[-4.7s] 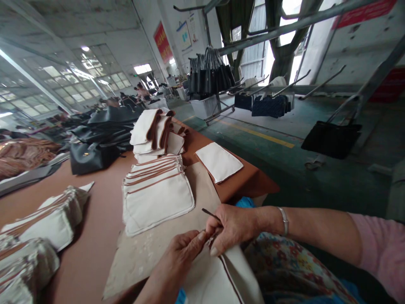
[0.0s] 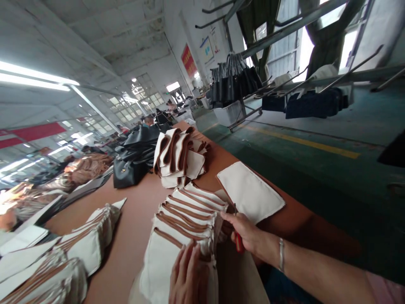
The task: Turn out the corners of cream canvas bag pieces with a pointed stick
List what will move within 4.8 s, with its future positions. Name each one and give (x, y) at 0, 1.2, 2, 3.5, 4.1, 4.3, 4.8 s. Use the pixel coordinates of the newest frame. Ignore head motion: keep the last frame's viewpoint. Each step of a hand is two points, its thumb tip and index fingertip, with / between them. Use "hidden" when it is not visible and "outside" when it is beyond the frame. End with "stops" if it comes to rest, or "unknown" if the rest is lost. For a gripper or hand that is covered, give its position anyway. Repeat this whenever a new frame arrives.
dark pointed tool with red handle: (237, 233) (180, 262) hidden outside outside outside outside
right hand: (220, 212)/(223, 219) (166, 290)/(165, 279) unknown

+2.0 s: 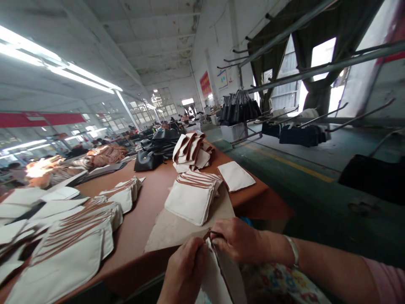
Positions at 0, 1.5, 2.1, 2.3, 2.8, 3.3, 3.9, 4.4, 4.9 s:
dark pointed tool with red handle: (218, 234) (216, 220) (217, 210) (217, 211) (217, 212) (217, 212) (217, 212) (220, 211) (222, 206)
cream canvas pouch with brown trim: (219, 277) (218, 248) (215, 243) (215, 244) (218, 246) (213, 243) (217, 241) (214, 241) (219, 243)
left hand: (207, 248)/(208, 257) (205, 227)/(206, 234) (212, 227)/(207, 236) (210, 226)/(208, 237) (211, 228)/(210, 237) (211, 223)/(208, 237) (212, 227)/(210, 235) (205, 223)/(207, 238) (203, 237)/(192, 247)
right hand: (217, 244)/(215, 244) (217, 231)/(216, 232) (212, 225)/(215, 228) (213, 226)/(215, 229) (214, 231)/(212, 228) (216, 230)/(215, 234) (213, 226)/(218, 229) (215, 225)/(218, 229) (216, 214)/(218, 216)

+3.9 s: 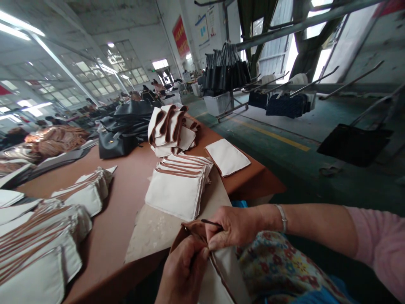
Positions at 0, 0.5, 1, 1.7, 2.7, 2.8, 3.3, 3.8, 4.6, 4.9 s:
dark pointed tool with red handle: (214, 225) (217, 221) (218, 209) (213, 203) (213, 235) (211, 245) (221, 253) (220, 260) (215, 220) (214, 217)
cream canvas pouch with brown trim: (219, 274) (214, 273) (220, 269) (193, 274) (215, 275) (215, 276) (213, 281) (218, 285) (210, 279) (210, 279)
left hand: (209, 250)/(206, 261) (197, 248)/(203, 264) (197, 269)/(181, 286) outside/(166, 294) (208, 255)/(203, 257) (209, 252)/(204, 258) (210, 255)/(209, 260) (216, 258)/(211, 266) (212, 250)/(212, 261) (209, 248)/(208, 261)
right hand: (211, 252)/(218, 250) (214, 248)/(217, 247) (211, 223)/(213, 223) (206, 225)/(208, 220) (213, 247)/(211, 245) (214, 249)/(213, 247) (217, 251)/(215, 250) (218, 256)/(222, 254) (221, 240)/(219, 243) (213, 231)/(212, 234)

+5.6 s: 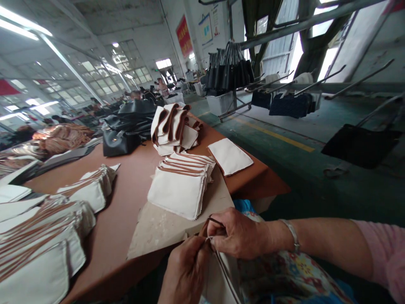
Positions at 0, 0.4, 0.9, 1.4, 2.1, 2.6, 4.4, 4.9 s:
dark pointed tool with red handle: (218, 223) (220, 217) (220, 217) (223, 219) (228, 237) (219, 228) (151, 203) (202, 144)
cream canvas pouch with brown trim: (220, 277) (220, 274) (222, 275) (219, 275) (217, 277) (217, 277) (176, 235) (160, 114)
right hand: (217, 245)/(215, 244) (218, 243)/(212, 248) (219, 244)/(213, 246) (217, 249)/(215, 246) (230, 253)/(220, 259) (216, 253)/(218, 255) (157, 218)/(156, 215) (194, 150)/(195, 151)

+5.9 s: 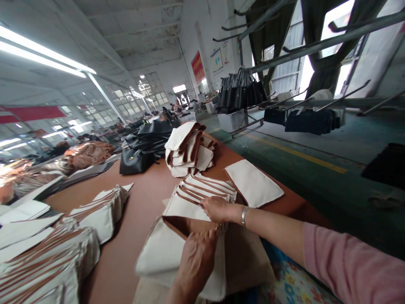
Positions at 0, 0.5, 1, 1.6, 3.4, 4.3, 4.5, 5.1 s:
dark pointed tool with red handle: (204, 207) (199, 218) (246, 296) hidden outside (270, 298) (276, 301) (270, 298)
cream canvas pouch with brown trim: (177, 256) outside hidden hidden hidden hidden hidden hidden
right hand: (202, 213)/(202, 209) (205, 224)/(198, 222) outside outside outside outside outside outside

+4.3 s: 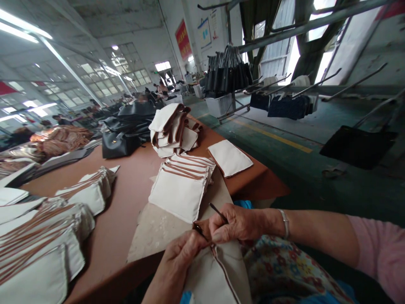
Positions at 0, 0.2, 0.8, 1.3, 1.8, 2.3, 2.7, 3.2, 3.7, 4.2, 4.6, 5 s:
dark pointed tool with red handle: (220, 214) (223, 215) (221, 216) (217, 239) (218, 240) (231, 214) (223, 244) (237, 230) (219, 211) (219, 223) (218, 205) (250, 252)
cream canvas pouch with brown trim: (217, 272) (218, 276) (223, 275) (229, 278) (234, 280) (244, 276) (239, 282) (244, 280) (219, 271) (220, 272) (221, 269) (224, 273)
left hand: (201, 236)/(207, 257) (194, 237)/(203, 256) (215, 251)/(208, 264) (218, 245)/(217, 255) (223, 247)/(218, 259) (236, 254)/(224, 270) (224, 251)/(220, 261) (229, 253)/(217, 268) (211, 245)/(212, 257) (217, 246)/(215, 254) (212, 246)/(215, 241) (214, 246)/(216, 240)
right hand: (215, 245)/(219, 245) (216, 246)/(221, 245) (214, 231)/(218, 232) (230, 244)/(234, 244) (229, 247)/(233, 244) (208, 215)/(228, 236) (230, 255)/(252, 261) (216, 221)/(235, 241) (223, 249)/(211, 231) (219, 237)/(215, 236) (220, 215)/(226, 228) (226, 250)/(251, 279)

